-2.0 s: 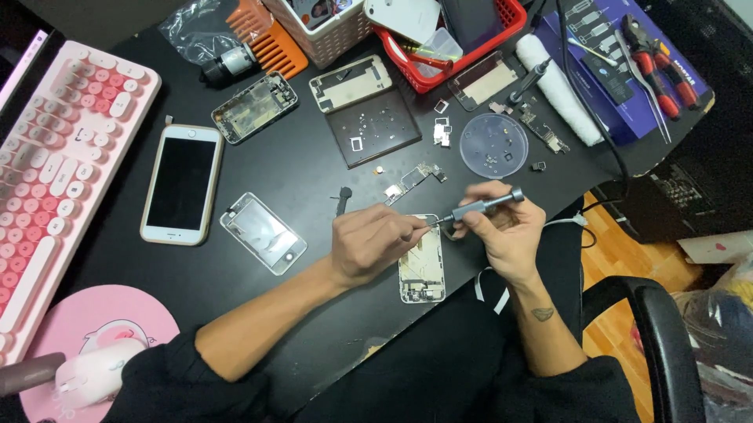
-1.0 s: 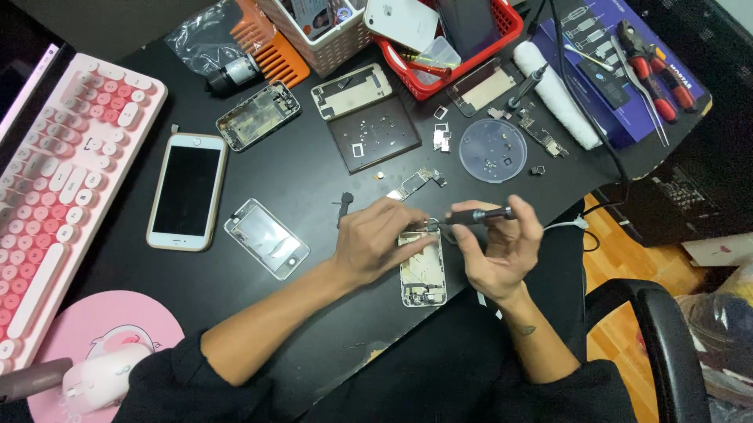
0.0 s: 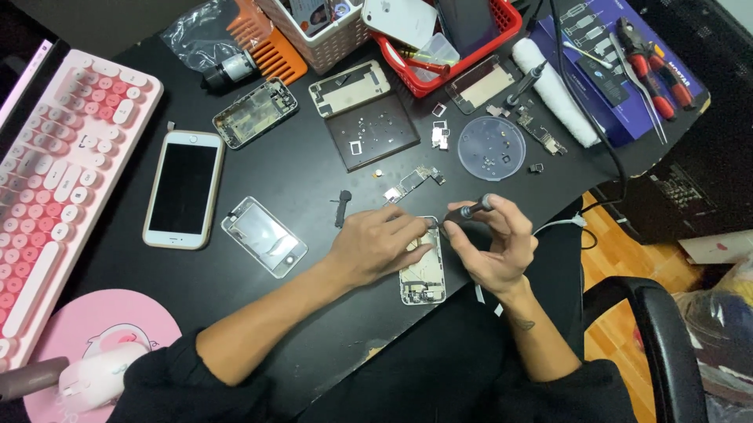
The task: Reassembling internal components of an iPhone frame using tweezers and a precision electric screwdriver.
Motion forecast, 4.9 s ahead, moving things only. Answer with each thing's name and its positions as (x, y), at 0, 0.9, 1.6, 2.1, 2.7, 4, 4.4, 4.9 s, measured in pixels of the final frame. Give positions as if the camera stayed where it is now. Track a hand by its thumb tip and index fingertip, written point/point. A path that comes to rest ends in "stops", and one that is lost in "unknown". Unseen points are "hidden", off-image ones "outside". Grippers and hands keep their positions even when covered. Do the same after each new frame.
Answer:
grey precision screwdriver: (465, 213) (479, 205) (477, 205) (476, 205) (461, 222) (456, 218) (457, 218) (477, 215)
left hand: (429, 242)/(418, 235) (435, 240)/(424, 232) (438, 241)/(422, 233) (437, 241)/(421, 234) (438, 262)/(420, 238) (436, 263)/(420, 237) (436, 264)/(419, 238) (436, 242)/(421, 233)
right hand: (446, 223)/(491, 192) (462, 217)/(520, 174) (461, 220)/(520, 174) (462, 219)/(518, 172) (442, 228)/(492, 209) (442, 226)/(479, 204) (443, 225)/(481, 203) (465, 221)/(524, 191)

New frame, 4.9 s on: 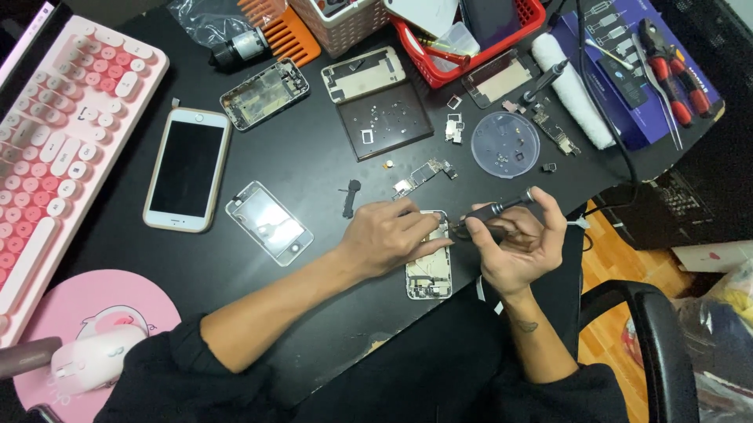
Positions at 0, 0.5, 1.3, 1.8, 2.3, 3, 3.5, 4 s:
left hand: (448, 237)/(432, 227) (446, 235)/(430, 228) (440, 232)/(427, 230) (438, 227)/(433, 227) (435, 226)/(435, 225) stops
right hand: (477, 217)/(540, 189) (474, 218)/(535, 188) (479, 219)/(539, 188) (480, 218)/(542, 188) (478, 220)/(541, 192) (470, 222)/(534, 197) (463, 226)/(524, 202) (463, 225)/(524, 196)

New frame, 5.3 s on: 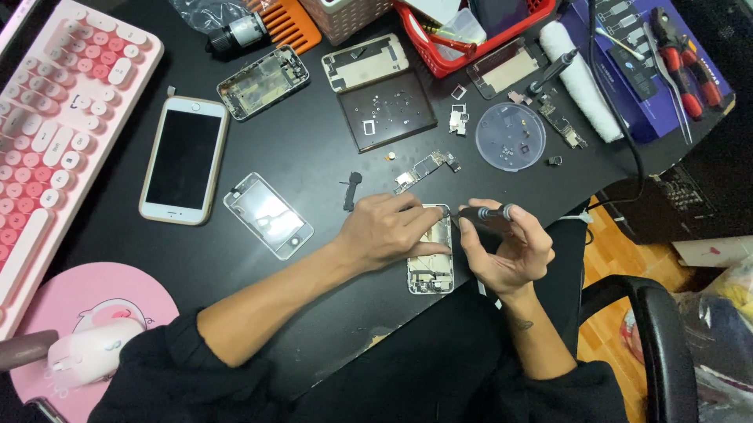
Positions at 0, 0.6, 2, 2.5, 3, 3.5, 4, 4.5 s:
grey precision screwdriver: (480, 214) (478, 212) (467, 208) stops
right hand: (461, 221)/(514, 209) (459, 219)/(508, 207) (456, 214)/(484, 201) (453, 211)/(484, 197) (447, 207)/(470, 193) (455, 210)/(490, 197) (450, 210)/(472, 198) (453, 209)/(481, 198)

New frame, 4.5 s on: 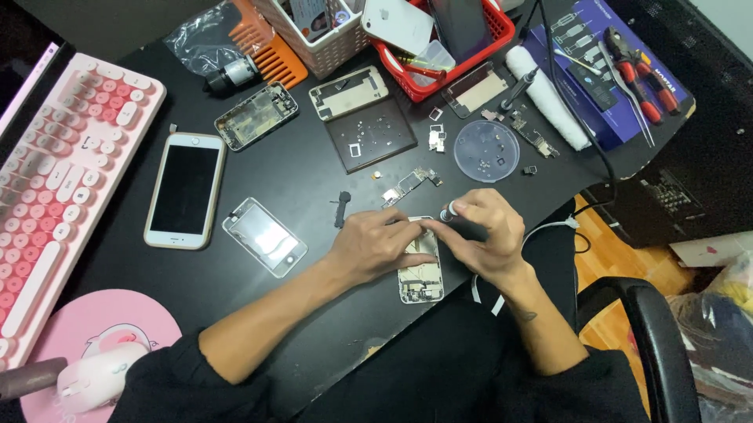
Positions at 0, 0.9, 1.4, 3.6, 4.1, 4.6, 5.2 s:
grey precision screwdriver: (446, 215) (438, 215) (445, 218) hidden (629, 217) (516, 189) (522, 201)
open white iPhone frame with flex cable: (419, 261) (419, 261) (418, 262) (438, 248) (433, 248) (436, 250) (440, 244)
left hand: (430, 257)/(416, 236) (429, 257)/(417, 234) (430, 257)/(417, 235) (419, 245)/(414, 209) (418, 285)/(414, 213) (413, 284)/(401, 230) (415, 267)/(403, 225)
right hand: (435, 219)/(457, 205) (430, 222)/(441, 207) (432, 223)/(451, 210) unknown

